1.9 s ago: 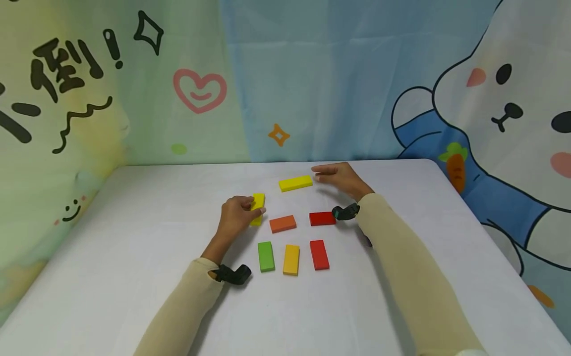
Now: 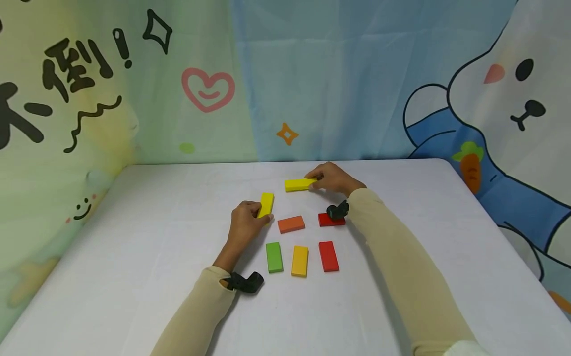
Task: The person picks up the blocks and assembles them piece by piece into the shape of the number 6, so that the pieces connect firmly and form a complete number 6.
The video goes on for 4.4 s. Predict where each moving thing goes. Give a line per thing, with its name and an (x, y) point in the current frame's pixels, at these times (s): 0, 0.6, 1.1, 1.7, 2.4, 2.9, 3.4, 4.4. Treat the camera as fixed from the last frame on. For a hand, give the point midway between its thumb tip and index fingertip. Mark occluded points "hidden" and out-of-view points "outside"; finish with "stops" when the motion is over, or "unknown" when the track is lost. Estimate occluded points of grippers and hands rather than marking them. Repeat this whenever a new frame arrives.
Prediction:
yellow block: (301, 185) (292, 185) (287, 186) stops
right hand: (314, 182) (305, 183) (299, 183) (298, 182) (299, 180) (297, 180) (297, 178) (308, 179)

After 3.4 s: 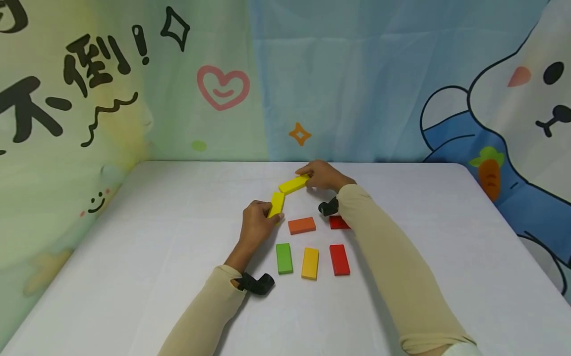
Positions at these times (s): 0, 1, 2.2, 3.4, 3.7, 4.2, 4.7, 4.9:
right hand: (307, 178) (319, 180) (311, 216) (310, 224) (306, 223) stops

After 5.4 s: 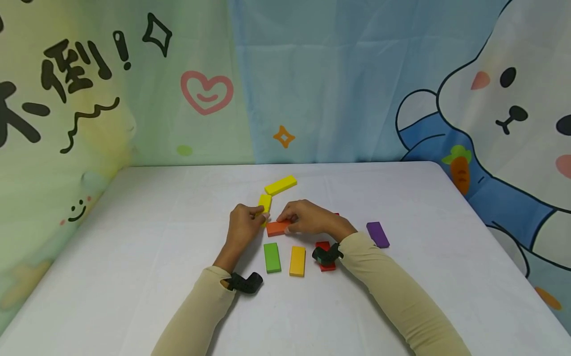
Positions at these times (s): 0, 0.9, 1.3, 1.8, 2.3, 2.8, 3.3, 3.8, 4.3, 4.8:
right hand: (289, 225) (289, 226) (289, 226) (288, 226) (289, 222) (311, 213) (329, 212) (329, 219) (326, 221) (320, 220)

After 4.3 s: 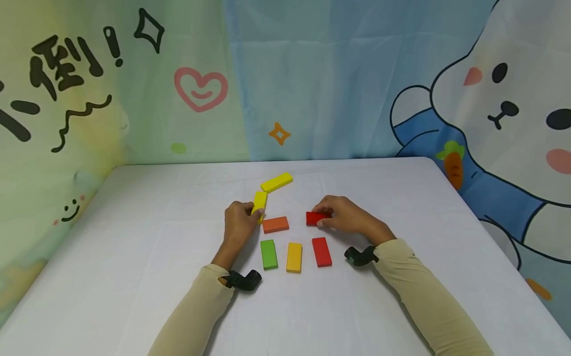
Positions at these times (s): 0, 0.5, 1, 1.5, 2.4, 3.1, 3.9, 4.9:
red block: (319, 219) (313, 218) (307, 218) (303, 220) stops
right hand: (322, 217) (316, 216) (311, 217) (306, 218) (304, 221) (305, 219) (318, 217) (340, 219)

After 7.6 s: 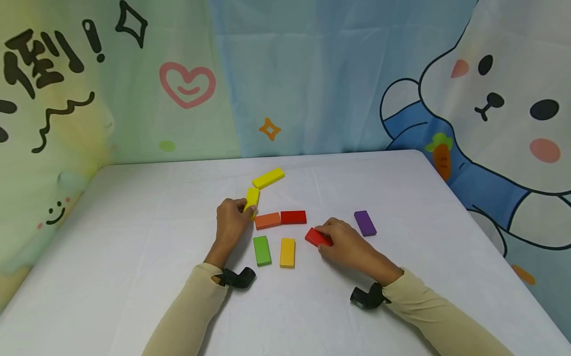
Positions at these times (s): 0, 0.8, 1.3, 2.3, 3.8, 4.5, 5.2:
red block: (319, 239) (323, 226) stops
right hand: (324, 235) (327, 223) (326, 222) (324, 222) (349, 207) (365, 213) (366, 222)

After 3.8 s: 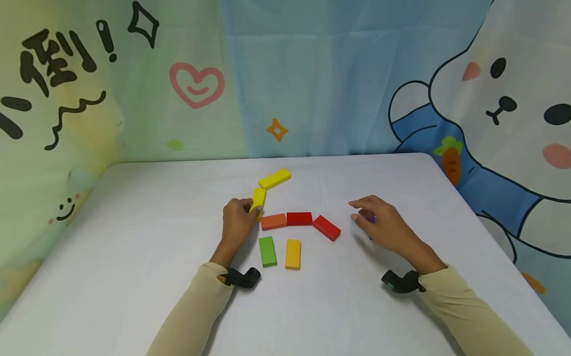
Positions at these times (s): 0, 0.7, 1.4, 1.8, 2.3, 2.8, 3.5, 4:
purple block: (371, 223) (371, 223) (372, 226) (372, 227) (366, 232) (360, 238) (352, 249) (350, 251)
right hand: (355, 210) (372, 216) (372, 225) (372, 225) (367, 230) (361, 237) (352, 248) (349, 251)

